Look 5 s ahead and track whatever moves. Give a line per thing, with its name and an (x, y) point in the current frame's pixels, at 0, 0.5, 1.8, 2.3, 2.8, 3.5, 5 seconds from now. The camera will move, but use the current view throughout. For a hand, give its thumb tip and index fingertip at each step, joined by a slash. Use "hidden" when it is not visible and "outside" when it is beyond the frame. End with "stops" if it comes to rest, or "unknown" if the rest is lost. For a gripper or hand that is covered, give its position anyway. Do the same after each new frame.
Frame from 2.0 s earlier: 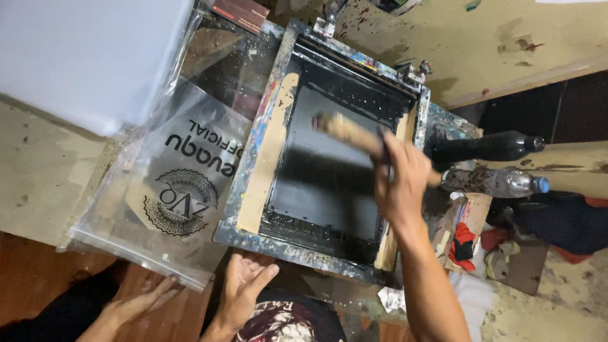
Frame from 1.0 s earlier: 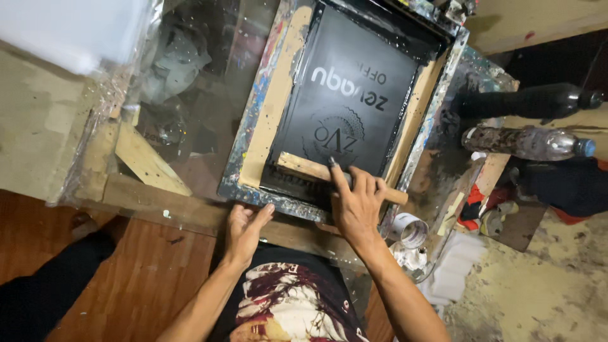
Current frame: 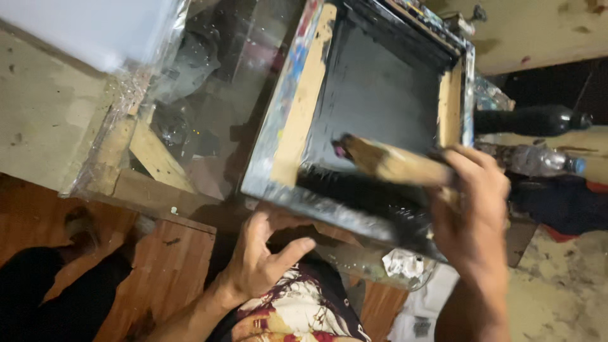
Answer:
wooden squeegee: (418, 169) outside (394, 201) (404, 27) (360, 165) (370, 120) hidden
paint-stained screen printing frame: (371, 109) (444, 80) (378, 107) (355, 113) (355, 113) (355, 113) (438, 91)
clear plastic bag with black logo: hidden (337, 148) (193, 136) (193, 136) hidden hidden hidden
left hand: (309, 243)/(297, 225) (271, 190)/(249, 163) (294, 251)/(283, 218) (277, 226)/(255, 230) (276, 222)/(258, 226) (274, 223)/(269, 218) (267, 185)/(258, 172)
right hand: (439, 182)/(448, 151) outside/(591, 163) (415, 224)/(423, 200) (401, 49)/(403, 10) (364, 172)/(355, 147) (362, 134)/(363, 111) (599, 173)/outside

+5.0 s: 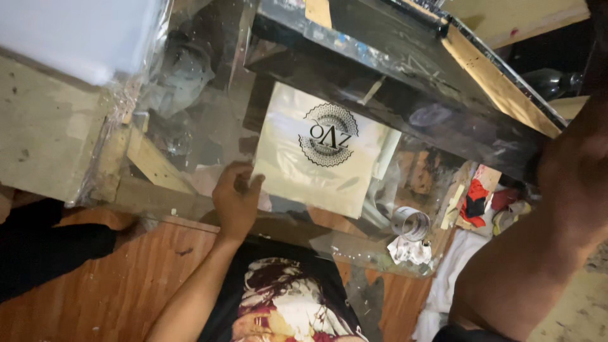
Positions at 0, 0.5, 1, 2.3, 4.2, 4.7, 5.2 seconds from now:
wooden squeegee: hidden hidden (514, 100) (363, 65) hidden hidden hidden
paint-stained screen printing frame: (418, 66) (404, 76) (381, 91) (339, 110) hidden hidden hidden
clear plastic bag with black logo: (325, 136) (329, 136) (186, 144) (163, 152) hidden hidden hidden
clear plastic bag with black logo: hidden hidden hidden hidden (319, 135) (321, 133) (275, 139)
left hand: (262, 179)/(252, 168) (264, 169)/(259, 167) (72, 179)/(31, 178) (268, 212)/(252, 220) (293, 174)/(270, 134) (260, 165)/(255, 163) (181, 161)/(171, 158)

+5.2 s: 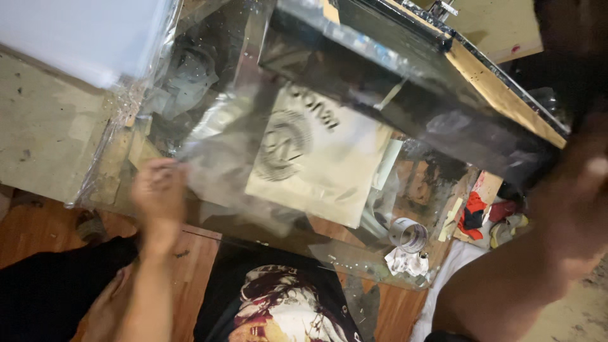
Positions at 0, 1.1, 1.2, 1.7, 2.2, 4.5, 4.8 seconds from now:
wooden squeegee: hidden (387, 26) (381, 24) (344, 179) (344, 168) hidden (444, 163)
paint-stained screen printing frame: hidden (341, 110) (341, 110) (341, 110) (341, 110) hidden (369, 97)
clear plastic bag with black logo: (277, 147) (39, 260) hidden hidden hidden hidden hidden
clear plastic bag with black logo: hidden hidden hidden hidden hidden (275, 142) (156, 120)
left hand: (183, 167)/(174, 163) (271, 227)/(253, 229) (272, 229)/(254, 230) (270, 229)/(258, 220) (270, 219)/(263, 217) (169, 156)/(160, 149) (113, 185)/(61, 162)

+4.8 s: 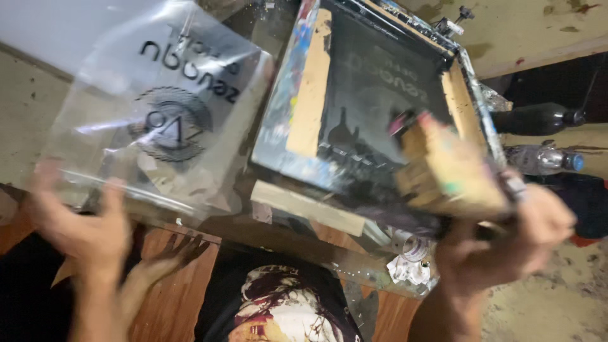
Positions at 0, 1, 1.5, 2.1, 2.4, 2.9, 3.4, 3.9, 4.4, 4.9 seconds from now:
wooden squeegee: (454, 171) (386, 61) (343, 187) (373, 85) (384, 61) (519, 153) (541, 117) (560, 84) (559, 86) (390, 190)
paint-stained screen printing frame: (380, 105) (351, 123) (351, 123) (351, 123) (351, 123) (383, 98) (402, 94) (416, 92) (399, 95) (359, 115)
clear plastic bag with black logo: (166, 122) (72, 287) hidden hidden hidden hidden hidden hidden hidden hidden
clear plastic bag with black logo: hidden hidden hidden hidden hidden (324, 190) (325, 152) (330, 155) (230, 137) (157, 154)
left hand: (125, 186)/(76, 162) (274, 229)/(252, 230) (269, 219)/(258, 212) (272, 218)/(263, 232) (275, 220)/(272, 228) (315, 215)/(306, 163) (262, 184)/(253, 177) (269, 188)/(265, 185) (128, 166)/(108, 155) (293, 247)/(280, 222)
right hand: (494, 203)/(524, 188) (383, 78)/(384, 50) (341, 197)/(338, 172) (373, 110)/(378, 69) (384, 81)/(385, 44) (537, 193)/(554, 199) unknown

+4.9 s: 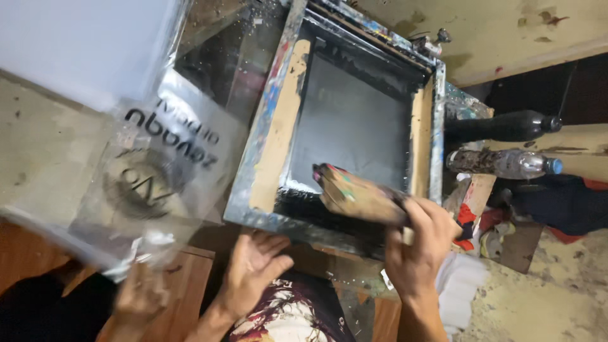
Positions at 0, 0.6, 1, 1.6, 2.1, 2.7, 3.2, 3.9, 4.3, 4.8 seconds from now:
wooden squeegee: (380, 202) (369, 64) (340, 192) (338, 178) (362, 65) (481, 182) (504, 144) (534, 95) (436, 199) (342, 206)
paint-stained screen printing frame: (347, 128) (337, 135) (337, 135) (337, 135) (337, 135) (369, 123) (383, 111) (396, 101) (362, 127) (337, 137)
clear plastic bag with black logo: hidden hidden hidden hidden hidden (308, 216) (316, 164) (279, 158) (169, 153) (164, 158)
left hand: (286, 263)/(273, 237) (271, 248)/(247, 249) (262, 242)/(255, 238) (265, 237)/(261, 240) (266, 232)/(269, 234) (319, 262)/(318, 206) (253, 203)/(245, 198) (183, 188)/(172, 184) (151, 220)/(114, 208) (269, 248)/(261, 235)
right hand: (398, 224)/(405, 203) (370, 79)/(368, 51) (342, 197)/(336, 178) (335, 193)/(333, 167) (356, 84)/(360, 46) (508, 208)/(522, 187) unknown

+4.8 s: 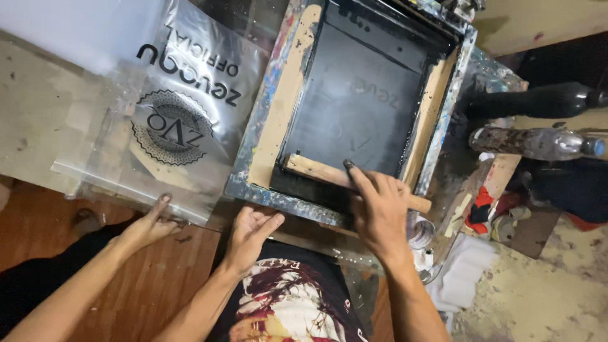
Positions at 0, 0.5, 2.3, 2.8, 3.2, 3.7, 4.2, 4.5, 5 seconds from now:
wooden squeegee: (355, 183) (355, 145) hidden (599, 41) (607, 46) (514, 147) (396, 131) (407, 12) (372, 95)
paint-stained screen printing frame: (353, 109) (354, 106) hidden (434, 68) (426, 62) (389, 89) (353, 98) stops
clear plastic bag with black logo: hidden hidden (330, 134) (331, 132) (338, 133) (216, 138) (149, 172) (149, 172) hidden
left hand: (277, 222)/(269, 209) (276, 218)/(268, 207) (259, 168)/(257, 168) (261, 167)/(256, 160) (267, 170)/(264, 164) (146, 181)/(101, 165) (282, 231)/(263, 221) (277, 220)/(260, 219) (278, 220)/(263, 218)
right hand: (356, 198)/(351, 170) (352, 163)/(355, 133) unknown

